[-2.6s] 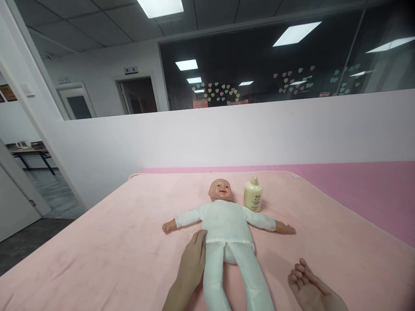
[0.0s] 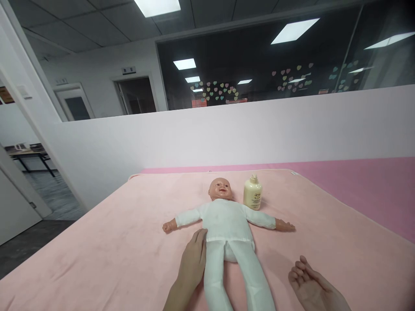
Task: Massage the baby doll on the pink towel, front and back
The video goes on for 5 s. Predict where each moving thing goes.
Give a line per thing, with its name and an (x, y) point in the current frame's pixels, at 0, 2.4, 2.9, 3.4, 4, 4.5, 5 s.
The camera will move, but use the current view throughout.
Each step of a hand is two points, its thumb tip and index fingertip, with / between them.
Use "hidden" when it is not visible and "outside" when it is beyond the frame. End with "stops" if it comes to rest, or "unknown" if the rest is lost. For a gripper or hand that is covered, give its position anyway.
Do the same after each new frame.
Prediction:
left hand: (207, 240)/(211, 229) (184, 212)/(183, 209) stops
right hand: (301, 268)/(301, 259) (228, 270)/(228, 240) unknown

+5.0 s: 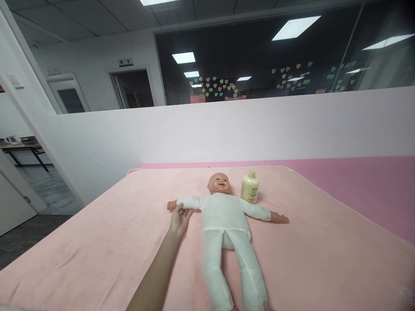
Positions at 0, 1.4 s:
left hand: (184, 205)/(183, 203) (199, 205)/(186, 192)

